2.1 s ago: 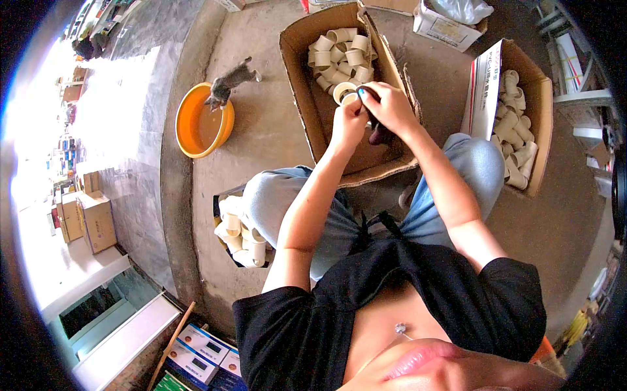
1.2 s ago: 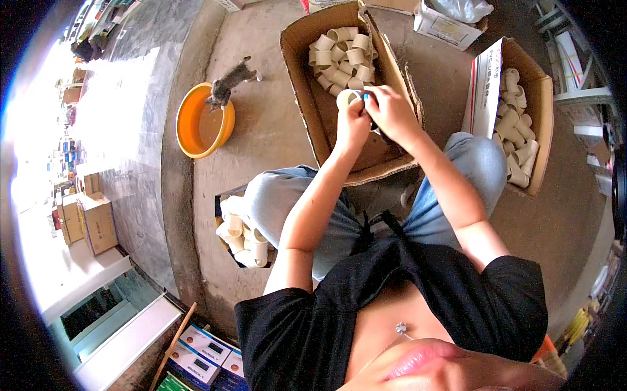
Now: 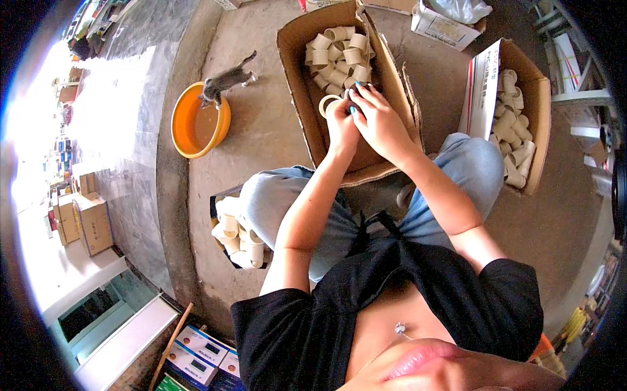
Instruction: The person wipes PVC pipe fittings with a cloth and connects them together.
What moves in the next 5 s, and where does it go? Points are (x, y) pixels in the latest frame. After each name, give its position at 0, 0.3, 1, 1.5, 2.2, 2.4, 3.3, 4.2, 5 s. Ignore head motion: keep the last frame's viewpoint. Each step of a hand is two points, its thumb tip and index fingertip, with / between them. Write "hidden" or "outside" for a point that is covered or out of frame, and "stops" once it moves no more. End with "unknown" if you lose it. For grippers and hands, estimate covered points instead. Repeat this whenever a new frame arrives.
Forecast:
bunch of white PVC pipe fittings: (337, 106) (354, 103) (343, 113) (357, 104) (339, 102) (337, 98) (340, 108) (353, 118) (366, 125)
dark maroon cloth: (353, 100) (386, 113) (369, 120) (393, 120) (355, 106) (363, 112) (357, 106) (369, 123) (389, 140)
left hand: (360, 106)/(364, 104) (378, 122)/(380, 117) (371, 112)/(372, 110) (385, 128)/(381, 124) (352, 105)/(354, 96) (360, 103)/(362, 96) (354, 101)/(355, 95) (362, 110)/(362, 103) (376, 127)/(374, 117)
right hand: (355, 109)/(356, 93) (375, 81)/(378, 90) (363, 90)/(366, 94) (374, 84)/(378, 93) (356, 106)/(352, 88) (360, 95)/(359, 80) (357, 102)/(357, 90) (366, 100)/(373, 102) (379, 92)/(380, 103)

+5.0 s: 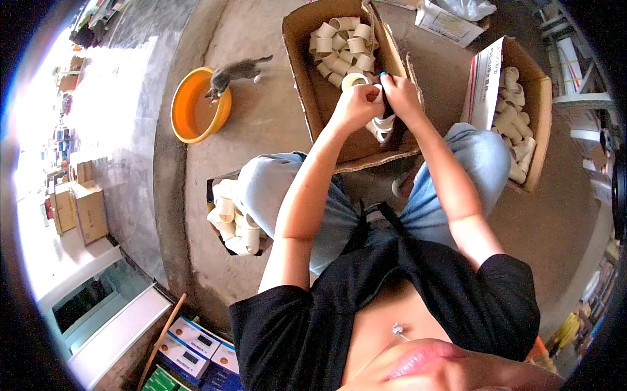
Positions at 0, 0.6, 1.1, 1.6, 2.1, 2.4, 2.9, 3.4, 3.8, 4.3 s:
bunch of white PVC pipe fittings: (370, 106) (366, 116) (367, 136) (364, 134) (356, 123) (360, 129) (356, 84) (351, 101) (370, 81) (372, 99)
dark maroon cloth: (393, 122) (389, 128) (389, 141) (377, 125) (368, 126) (354, 108) (388, 89) (358, 87) (399, 97) (385, 92)
left hand: (380, 108)/(379, 98) (372, 114)/(372, 110) (374, 130)/(373, 128) (369, 123)/(367, 120) (364, 115)/(368, 116) (355, 104)/(359, 101) (375, 113)/(376, 106) (361, 87)/(368, 85) (386, 106)/(387, 98) (379, 93)/(374, 91)
right hand: (384, 74)/(384, 86) (378, 93)/(377, 101) (373, 113)/(373, 115) (365, 104)/(369, 109) (360, 109)/(358, 100) (354, 104)/(352, 91) (371, 66)/(366, 84) (366, 95)/(358, 75) (381, 59)/(373, 72) (379, 66)/(372, 84)

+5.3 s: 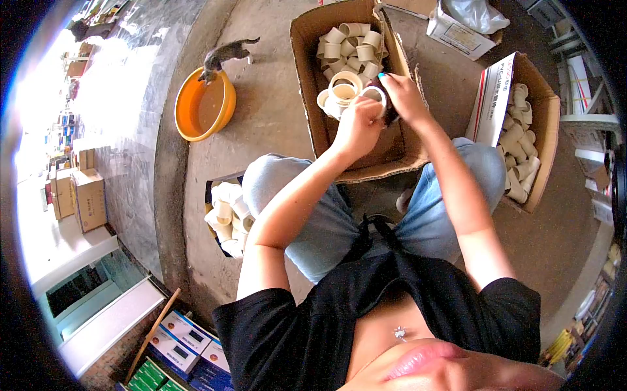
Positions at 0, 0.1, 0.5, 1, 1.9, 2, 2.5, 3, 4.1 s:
bunch of white PVC pipe fittings: (350, 98) (358, 99) (367, 113) (366, 114) (385, 119) (384, 113) (374, 85) (384, 98) (377, 91)
dark maroon cloth: (386, 101) (392, 100) (375, 97) (376, 92) (404, 90) (404, 89) (430, 73) (427, 61) (349, 73)
left hand: (379, 119)/(377, 117) (387, 126)/(385, 123) (372, 106)/(378, 95) (346, 64)/(375, 86) (375, 110)/(378, 71) (374, 105)/(369, 68) (357, 85)/(344, 44) (366, 100)/(352, 39) (356, 91)/(341, 76)
right hand: (380, 74)/(379, 86) (383, 78)/(378, 93) (366, 99)/(376, 86) (361, 105)/(369, 70) (398, 67)/(381, 76) (399, 68)/(384, 69) (449, 61)/(427, 50) (433, 66)/(431, 43) (386, 95)/(397, 64)

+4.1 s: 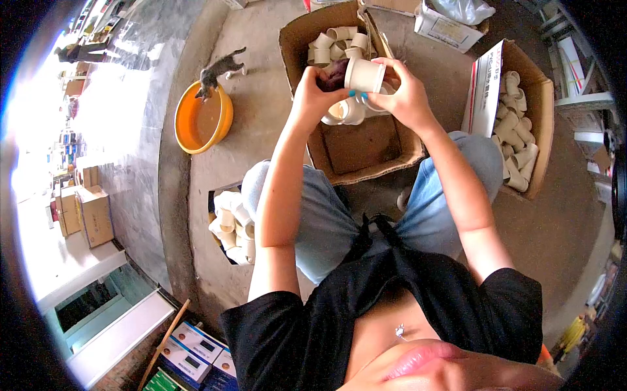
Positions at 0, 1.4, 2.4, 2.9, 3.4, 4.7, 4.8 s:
bunch of white PVC pipe fittings: (360, 91) (341, 149) (360, 129) (366, 95) stops
dark maroon cloth: (333, 76) (315, 88) (344, 90) (309, 83) (330, 105) (321, 84) (313, 79)
left hand: (342, 93)/(326, 79) (255, 77)/(299, 65) (348, 104)/(343, 79) (306, 88)/(306, 73) (329, 93)/(333, 77) (316, 90)/(331, 61) (291, 78)/(317, 54)
right hand: (368, 94)/(377, 62) (363, 144)/(337, 95) (404, 123)/(358, 76) (383, 96)/(372, 59) (375, 101)/(365, 66) (370, 78)/(367, 65) (374, 77)/(370, 64)

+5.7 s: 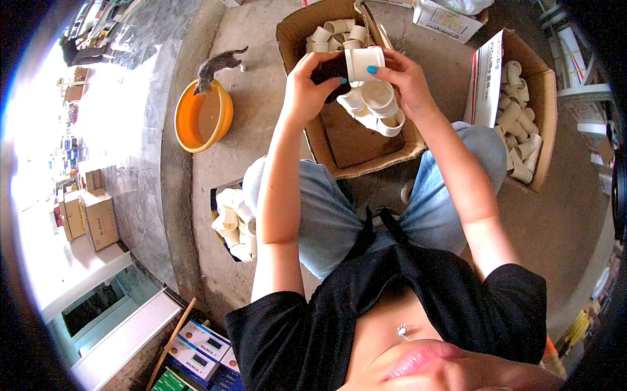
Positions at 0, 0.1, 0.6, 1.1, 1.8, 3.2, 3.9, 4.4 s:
bunch of white PVC pipe fittings: (370, 88) (370, 89) (364, 88) (361, 93) (358, 89) (351, 83) (358, 91) (370, 113)
dark maroon cloth: (330, 74) (331, 76) (321, 85) (319, 83) (313, 80) (314, 91) (318, 82) (339, 97)
left hand: (340, 80)/(334, 54) (337, 83)/(339, 57) (327, 89)/(317, 64) (334, 82)/(321, 62) (311, 92)/(319, 66) (325, 87)/(323, 69) (323, 94)/(325, 68) (333, 99)/(338, 82)
right hand: (373, 70)/(373, 53) (374, 72)/(373, 53) (366, 94)/(363, 57) (359, 86)/(361, 57) (359, 98)/(362, 51) (359, 98)/(361, 53) (363, 95)/(370, 61) (379, 66)/(370, 88)

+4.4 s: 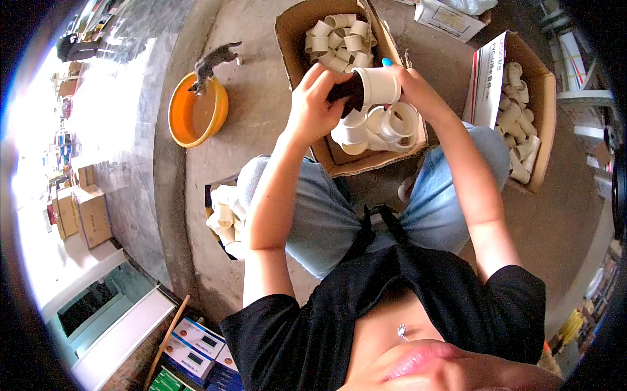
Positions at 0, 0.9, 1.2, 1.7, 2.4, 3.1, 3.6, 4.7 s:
bunch of white PVC pipe fittings: (376, 110) (369, 113) (376, 106) (368, 83) (380, 103) (371, 80) (368, 92) (370, 85)
dark maroon cloth: (346, 93) (334, 86) (340, 92) (327, 74) (345, 89) (334, 63) (333, 72) (331, 68)
left hand: (340, 95)/(346, 77) (333, 88)/(333, 74) (335, 92)/(340, 78) (333, 72)/(328, 60) (344, 88)/(343, 74) (350, 82)/(336, 45) (337, 86)/(328, 67) (332, 82)/(315, 73)
right hand: (388, 63)/(375, 85) (374, 88)/(378, 77) (379, 82)/(375, 88) (378, 87)/(383, 43) (387, 66)/(383, 86) (377, 83)/(389, 39) (378, 83)/(388, 54) (382, 91)/(389, 46)

